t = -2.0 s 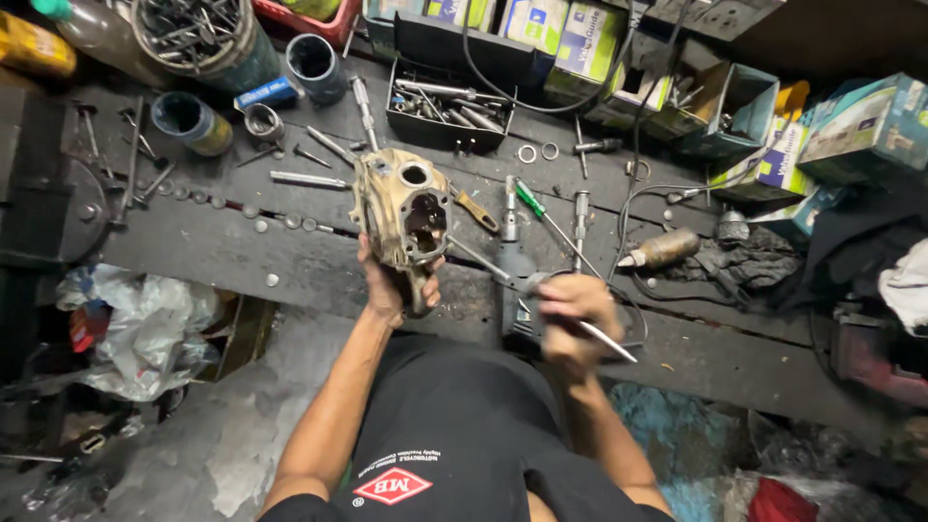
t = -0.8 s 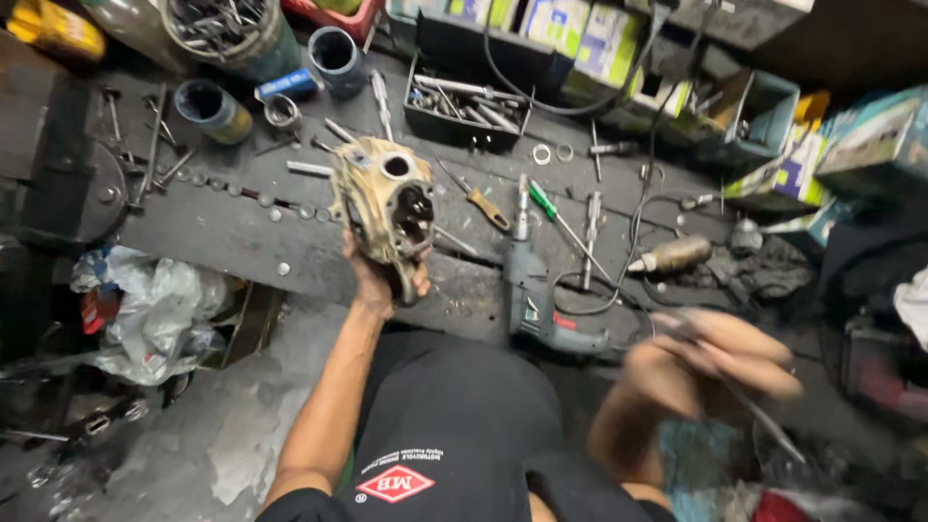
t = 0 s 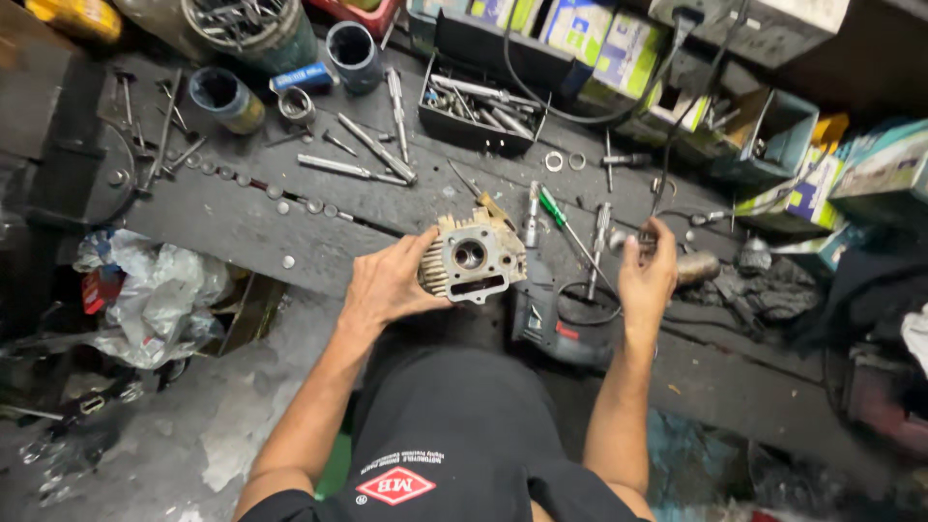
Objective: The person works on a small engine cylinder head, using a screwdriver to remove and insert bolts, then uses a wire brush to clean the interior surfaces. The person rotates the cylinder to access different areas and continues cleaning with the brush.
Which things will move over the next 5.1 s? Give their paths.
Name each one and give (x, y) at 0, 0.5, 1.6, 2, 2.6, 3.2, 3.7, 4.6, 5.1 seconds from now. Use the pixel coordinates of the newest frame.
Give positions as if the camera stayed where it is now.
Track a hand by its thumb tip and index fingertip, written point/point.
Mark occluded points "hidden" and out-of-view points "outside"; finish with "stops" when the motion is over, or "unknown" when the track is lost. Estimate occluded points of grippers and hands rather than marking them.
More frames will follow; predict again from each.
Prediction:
small engine cylinder head: (471, 258) (495, 288) (447, 256) (441, 255) (439, 247) (451, 253) (453, 247) (455, 253) (473, 265)
long thin steel rod: hidden hidden (534, 236) (546, 217) (563, 190) (595, 186) stops
grey electric drill: (539, 309) (539, 309) (539, 309) (539, 309) (539, 309) (542, 294) (588, 290) (658, 313) (658, 313)
yellow-handled scraper blade: (483, 199) (483, 199) (483, 199) (483, 199) (483, 199) (483, 199) (483, 199) (504, 201) (617, 352)
green-handled screwdriver: (557, 215) (557, 215) (557, 215) (557, 215) (557, 215) (557, 215) (581, 196) (625, 216) (625, 216)
steel T-handle socket tool: (599, 244) (599, 244) (599, 244) (599, 244) (599, 244) (599, 244) (631, 226) (645, 246) (645, 246)
left hand: (454, 296)/(435, 224) (456, 330)/(439, 235) (432, 303)/(407, 228) (416, 302)/(400, 224) (416, 290)/(402, 215) (422, 295)/(414, 217) (427, 287)/(418, 210) (430, 296)/(417, 219) (450, 309)/(437, 230)
right hand: (630, 238)/(652, 218) (491, 291)/(485, 269) (541, 288)/(529, 277) (636, 229)/(626, 209) (589, 221)/(586, 208) (510, 287)/(548, 245) (550, 285)/(579, 238) (518, 229)/(522, 205) (628, 353)/(609, 323)

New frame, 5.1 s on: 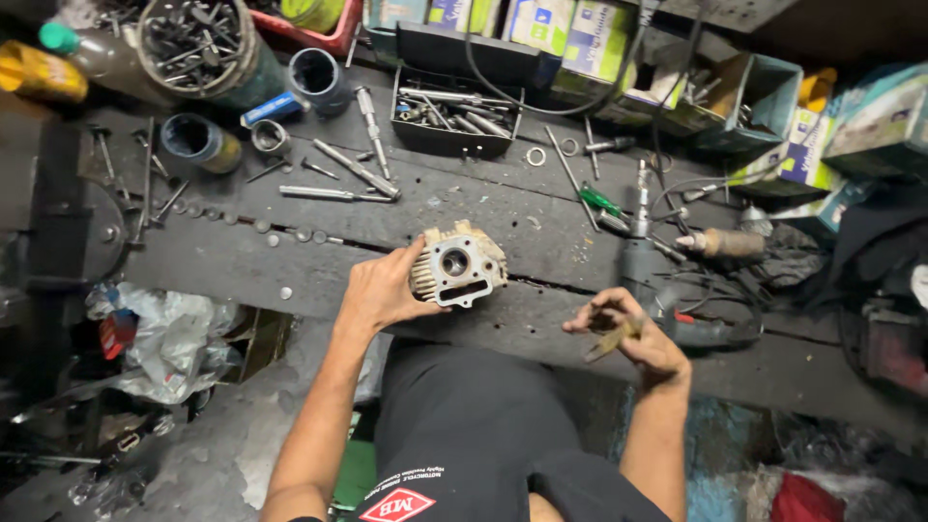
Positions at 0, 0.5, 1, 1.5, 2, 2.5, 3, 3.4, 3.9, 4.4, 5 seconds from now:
small engine cylinder head: (460, 267) (480, 274) (484, 269) (477, 268) (477, 268) (485, 261) (501, 272) (514, 258) stops
yellow-handled scraper blade: (612, 338) (553, 293) (535, 291) (537, 280) (536, 282) (693, 239) (835, 272) (759, 259) (674, 244) (664, 251) (645, 264)
dirty grey rag: (783, 264) (783, 264) (783, 264) (783, 264) (783, 264) (783, 264) (812, 247) (748, 269) (640, 238) (847, 253) (569, 247)
grimy squeeze bottle with nozzle: (728, 244) (728, 244) (728, 244) (728, 244) (728, 244) (728, 244) (728, 244) (810, 199) (704, 166) (695, 152) (695, 152)
left hand: (443, 312)/(421, 235) (427, 269)/(470, 227) (451, 249)/(428, 218) (452, 242)/(448, 223) (453, 241)/(453, 225) (442, 231)/(439, 216) (437, 240)/(421, 218) (552, 243)/(565, 228) (557, 252)/(568, 240) (543, 245)/(556, 244) (519, 229)/(552, 244)
right hand: (625, 336)/(604, 308) (549, 302)/(549, 287) (523, 307)/(523, 296) (525, 295)/(525, 285) (523, 289)/(526, 279) (662, 239)/(690, 227) (796, 258)/(817, 253) (586, 298)/(584, 301) (651, 236)/(677, 230) outside (604, 267)/(619, 222)

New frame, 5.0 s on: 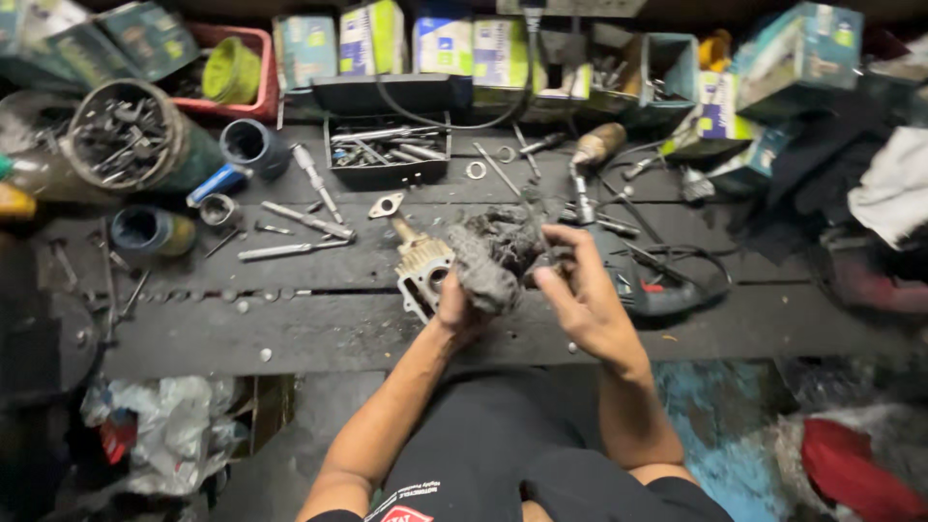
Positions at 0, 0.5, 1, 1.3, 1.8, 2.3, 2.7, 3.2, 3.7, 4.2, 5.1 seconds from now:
small engine cylinder head: (425, 273) (425, 273) (425, 273) (425, 273) (425, 273) (425, 273) (425, 273) (439, 292) (436, 298) (433, 297) (428, 296)
yellow-handled scraper blade: (558, 258) (513, 283) (492, 316) (517, 312) (483, 332) (481, 310) (516, 293) (492, 296) (488, 278) (485, 266) (494, 278)
dirty grey rag: (493, 258) (485, 269) (325, 257) (373, 265) (366, 251) (430, 279) (223, 219) (250, 235) stops
left hand: (465, 254)/(496, 261) (477, 271)/(489, 248) (365, 248)/(378, 227) (375, 259)/(381, 244) (341, 247)/(350, 224) (420, 270)/(421, 255) (252, 241)/(174, 230) (428, 271)/(417, 249) (430, 270)/(423, 253) (434, 270)/(433, 258) (430, 275)/(435, 269)
right hand: (534, 270)/(538, 226) (512, 299)/(505, 280) (489, 328)/(485, 306) (513, 309)/(507, 288) (492, 330)/(486, 322) (470, 317)/(465, 309) (514, 297)/(513, 291) (488, 302)/(484, 290) (487, 292)/(486, 279) (482, 281)/(481, 268) (489, 284)/(489, 270)

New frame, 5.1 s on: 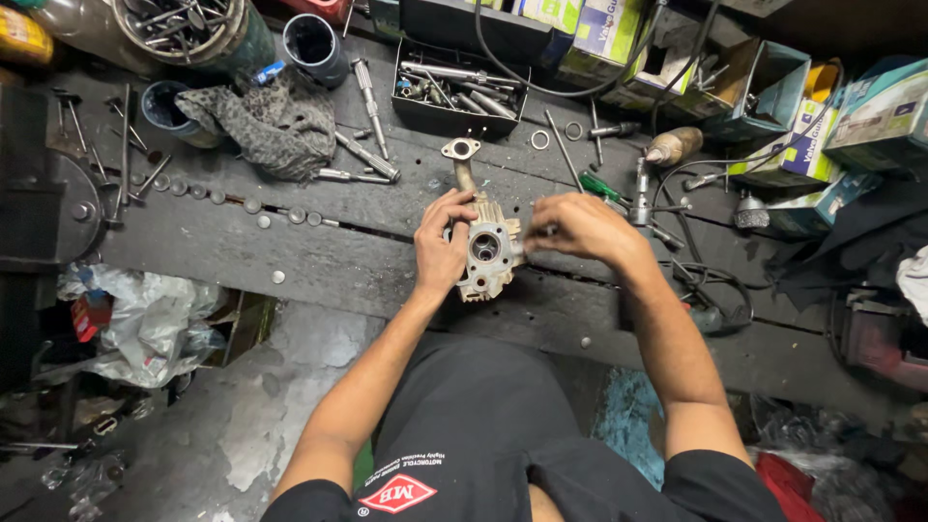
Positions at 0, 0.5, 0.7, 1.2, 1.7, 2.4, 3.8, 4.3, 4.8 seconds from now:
yellow-handled scraper blade: (532, 241) (532, 236) (527, 250) (523, 255) (531, 274) (524, 279) (511, 295) (509, 301) (519, 288)
right hand: (527, 246)/(529, 231) (527, 248)/(527, 234) (530, 249)/(528, 234) (523, 265)/(528, 253) (518, 283)/(521, 273) (520, 294)/(518, 284) (513, 285)/(519, 278) stops

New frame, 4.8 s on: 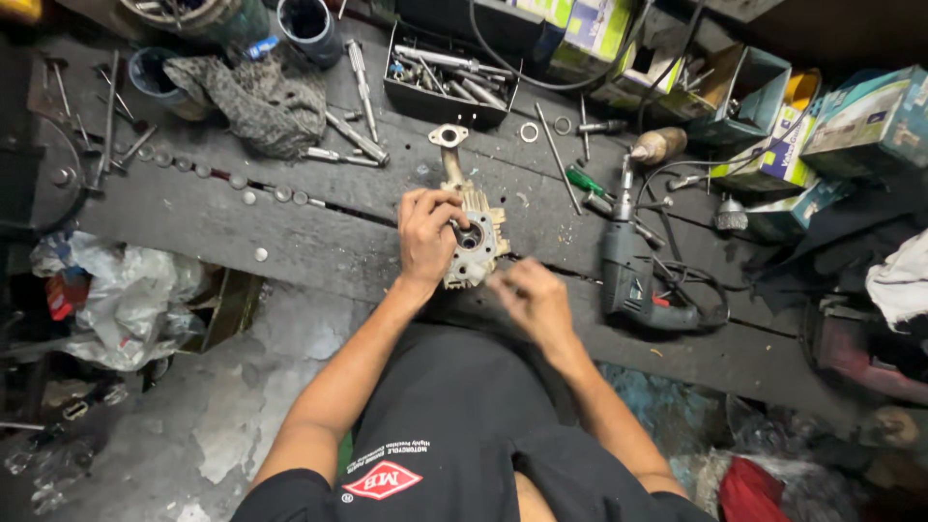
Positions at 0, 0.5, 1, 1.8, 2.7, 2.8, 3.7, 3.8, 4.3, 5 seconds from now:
small engine cylinder head: (468, 236) (468, 236) (463, 240) (467, 247) (471, 240) (471, 242) (463, 254) (462, 250) (457, 251) (456, 255)
yellow-handled scraper blade: (502, 283) (502, 268) (505, 268) (511, 278) (512, 263) (515, 269) (510, 280) (511, 275) stops
left hand: (447, 225)/(460, 223) (449, 218)/(459, 219) (438, 210)/(445, 194) (445, 211)/(451, 195) (447, 210)/(455, 188) (447, 209)/(456, 187) (441, 225)/(461, 198) (440, 223)/(461, 199) (436, 226)/(457, 215) (433, 236)/(451, 232)
right hand: (496, 282)/(504, 277) (494, 279)/(508, 281) (491, 276)/(508, 280) (498, 287)/(509, 284) (506, 270)/(513, 258) (502, 277)/(509, 264) (508, 282)/(520, 271) (506, 288)/(518, 277) (499, 287)/(506, 274) (501, 281)/(511, 271)

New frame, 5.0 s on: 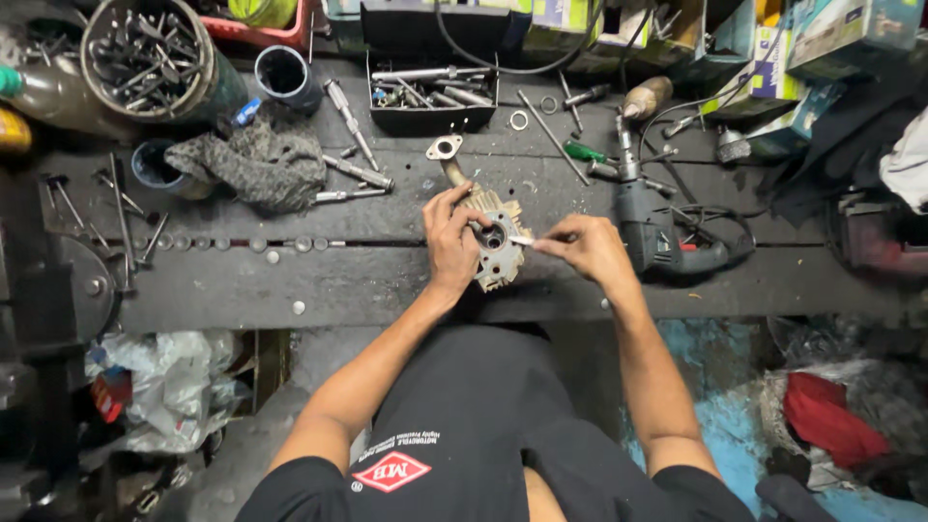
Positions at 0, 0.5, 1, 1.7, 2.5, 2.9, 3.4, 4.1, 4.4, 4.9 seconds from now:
small engine cylinder head: (490, 239) (484, 234) (479, 240) (471, 236) (496, 260) stops
yellow-handled scraper blade: (542, 242) (533, 239) (523, 237) (556, 208) (537, 232) (530, 243) (526, 261) (525, 244) (530, 230) (535, 265)
left hand: (464, 226)/(481, 218) (463, 225)/(477, 219) (451, 219)/(462, 201) (428, 229)/(430, 207) (503, 298)/(448, 244) (506, 304)/(433, 263) (515, 294)/(429, 271) stops
right hand: (538, 255)/(545, 244) (529, 242)/(543, 231) (517, 239)/(538, 231) (551, 213)/(555, 204) (531, 248)/(531, 236) (526, 259)/(521, 247) (523, 259)/(520, 245) (523, 255)/(520, 244) (528, 242)/(526, 231) (532, 258)/(530, 249)

